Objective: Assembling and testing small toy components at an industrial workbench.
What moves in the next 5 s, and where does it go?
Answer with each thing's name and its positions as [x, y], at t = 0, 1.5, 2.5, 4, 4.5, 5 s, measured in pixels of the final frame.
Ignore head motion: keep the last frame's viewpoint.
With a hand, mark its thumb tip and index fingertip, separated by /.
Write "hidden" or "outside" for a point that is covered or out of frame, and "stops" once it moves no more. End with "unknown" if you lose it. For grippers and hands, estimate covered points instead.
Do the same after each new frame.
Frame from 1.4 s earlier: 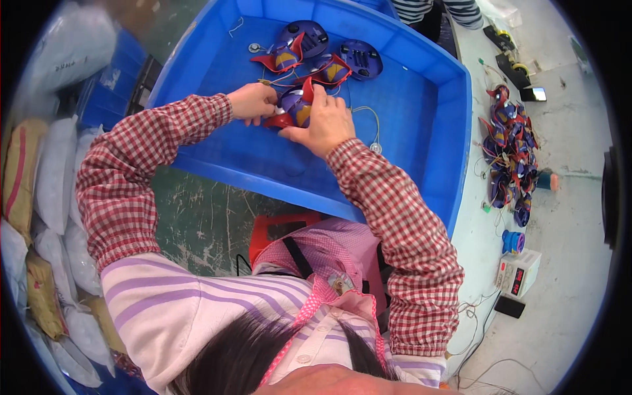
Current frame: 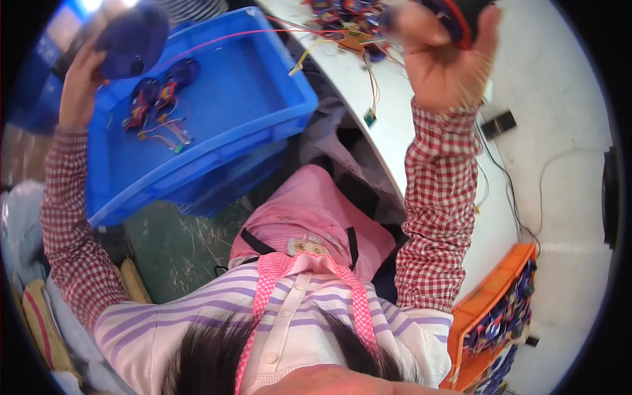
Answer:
purple horned toy head with red collar: [456, 18] [415, 119] [418, 61] stops
round purple toy base: [131, 41] [460, 148] stops
wired battery test plug with handle: hidden [464, 233] [471, 180] [449, 164] [463, 152] [463, 152]
wire harness with small circuit boards: [354, 40] [371, 94] [371, 94] [371, 94] [373, 91] [381, 100]
left hand: [101, 53]/[105, 40] [383, 120]/[380, 112] [428, 116]/[426, 103] [426, 141]/[424, 134] [376, 184]/[382, 169] [365, 182]/[373, 174]
right hand: [505, 16]/outside [392, 118]/[420, 129] [474, 178]/[485, 179] [437, 163]/[448, 159] [401, 214]/[406, 205] [378, 189]/[375, 181]

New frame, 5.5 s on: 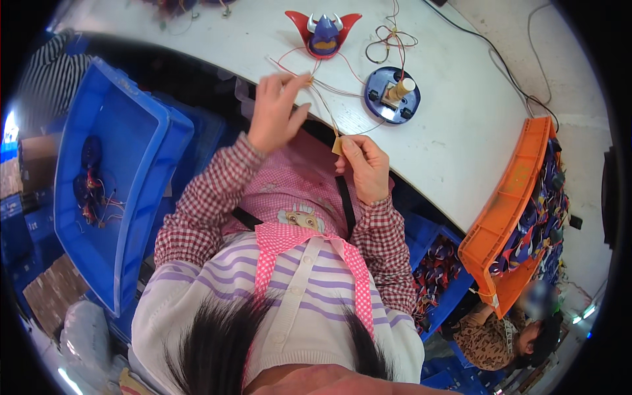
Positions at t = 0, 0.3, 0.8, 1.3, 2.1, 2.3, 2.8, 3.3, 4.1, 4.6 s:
wire harness with small circuit boards: [308, 81] [316, 87] [319, 78] [310, 83] [312, 84] [305, 84] [293, 77] stops
left hand: [310, 105]/[312, 91] [310, 82]/[311, 78] [317, 76]/[317, 72] [272, 152]/[263, 132] [289, 147]/[293, 142] [287, 151]/[291, 147] [319, 144]/[323, 142] [322, 137]/[323, 140] unknown
right hand: [348, 142]/[341, 140] [360, 124]/[351, 124] [379, 111]/[371, 109] [378, 124]/[375, 121] [382, 126]/[377, 121] [376, 126]/[370, 121] [341, 128]/[342, 123] [332, 135]/[334, 132] [333, 143]/[334, 136] [336, 144]/[335, 138]

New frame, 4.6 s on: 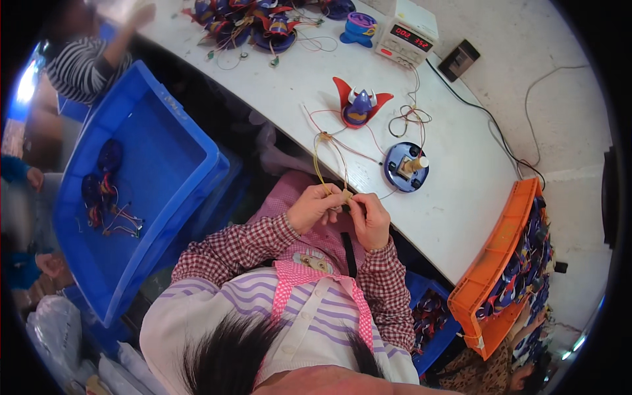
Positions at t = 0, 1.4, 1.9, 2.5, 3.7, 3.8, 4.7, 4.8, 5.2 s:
purple horned toy head with red collar: [359, 106] [359, 106] [359, 106] [358, 96] [419, 125] [421, 114] outside outside hidden
round purple toy base: [406, 167] [406, 167] [406, 167] [406, 167] [408, 152] [409, 144] hidden hidden hidden
wired battery test plug with handle: [413, 165] [415, 161] [448, 164] [438, 165] stops
wire harness with small circuit boards: [324, 136] [308, 122] [308, 122] hidden [386, 176] [386, 169] hidden hidden hidden
left hand: [339, 197]/[340, 198] [396, 186]/[397, 138] [398, 178]/[400, 131] [360, 113]/[339, 80] [413, 143]/[412, 113] [422, 133]/[423, 108] outside outside [318, 1]/outside
right hand: [350, 203]/[351, 198] [412, 162]/[419, 155] [447, 156]/[450, 156] [324, 167]/[340, 142] [429, 138]/[441, 129] [435, 128]/[448, 117] [339, 133]/[342, 126] [337, 132]/[339, 126] [353, 125]/[354, 124]

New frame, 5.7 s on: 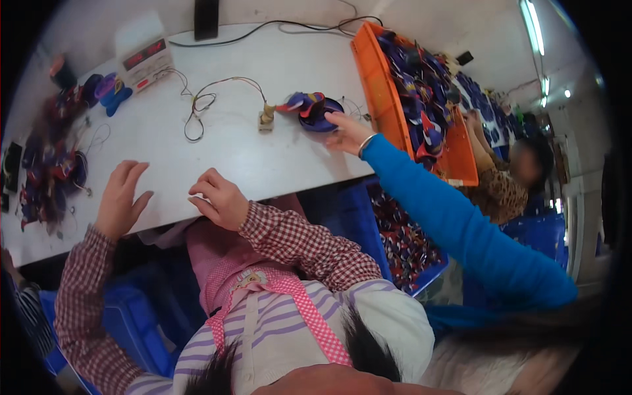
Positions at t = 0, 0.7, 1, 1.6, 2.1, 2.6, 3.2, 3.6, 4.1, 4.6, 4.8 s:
wired battery test plug with handle: [267, 118] [267, 118] [267, 118] [267, 118] [267, 118] [267, 121] [230, 159] [232, 162] [232, 165] [232, 157] [231, 153]
purple horned toy head with red collar: [302, 104] [309, 114] [312, 117] [170, 199] [137, 174] [120, 160] stops
round purple toy base: [322, 116] [319, 120] [326, 123] [293, 155] [227, 160] [224, 167] stops
wire harness with green circuit board: hidden hidden hidden [207, 218] [136, 205] stops
left hand: [144, 194]/[144, 163] [299, 119]/[317, 86] [299, 131]/[312, 108] [171, 187]/[184, 169] [132, 147]/[139, 135] [209, 155]/[200, 146] [217, 150]/[212, 148] [217, 149]/[215, 148] [216, 148]/[214, 146] [201, 145]/[191, 132] [122, 138]/[97, 138]
right hand: [196, 200]/[193, 192] [320, 97]/[319, 90] [327, 112]/[328, 107] [318, 148]/[315, 145] [251, 158]/[255, 161] [265, 112]/[278, 102] [235, 161]/[236, 147] [239, 165]/[238, 151] [236, 167]/[235, 158] [231, 161]/[232, 156] [229, 163]/[230, 152]

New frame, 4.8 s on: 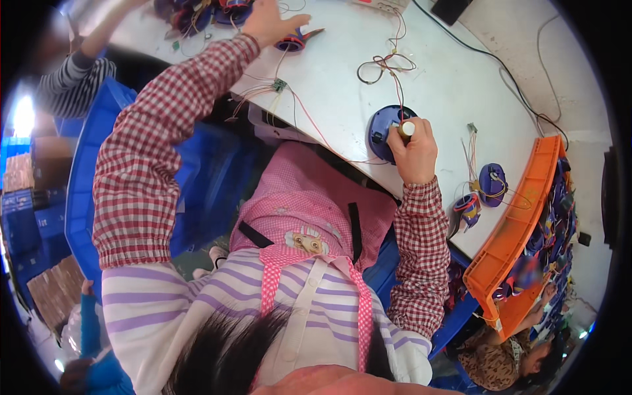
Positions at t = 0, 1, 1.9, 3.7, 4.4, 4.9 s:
purple horned toy head with red collar: [293, 39] [340, 53] [344, 71] stops
wire harness with green circuit board: [279, 86] [315, 100] [324, 108] [321, 108] [330, 118] [337, 118]
left hand: [312, 23]/[285, 3] [342, 66]/[335, 41] [253, 117]/[259, 109] [291, 148]/[294, 141] [300, 159]/[301, 154] [308, 173]/[311, 167]
right hand: [393, 134]/[403, 127] [321, 100]/[327, 104] [328, 104]/[334, 109] [330, 104]/[336, 111] [341, 116]/[343, 120] [351, 110]/[355, 115]

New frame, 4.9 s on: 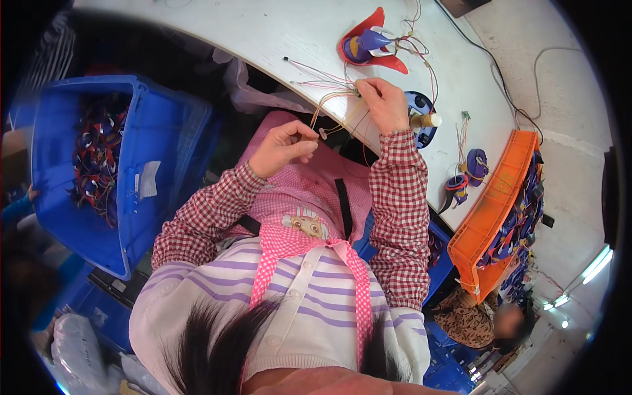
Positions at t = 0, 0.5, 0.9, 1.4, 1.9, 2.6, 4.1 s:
purple horned toy head with red collar: [365, 45] [365, 45] [365, 45] [347, 21] [345, 26] stops
wire harness with green circuit board: [354, 91] [353, 92] [353, 84] [353, 71] [358, 63] [361, 63] [358, 72]
left hand: [311, 146]/[314, 139] [308, 140]/[312, 132] [312, 147]/[316, 139] [320, 131]/[324, 124] [321, 99]/[328, 94] [335, 74]/[346, 71] [330, 92]/[344, 79]
right hand: [361, 83]/[361, 88] [357, 84]/[359, 89] [360, 78]/[359, 84] [379, 28]/[371, 30] [364, 69]/[368, 62] [363, 69]/[364, 64] [354, 84]/[355, 79]

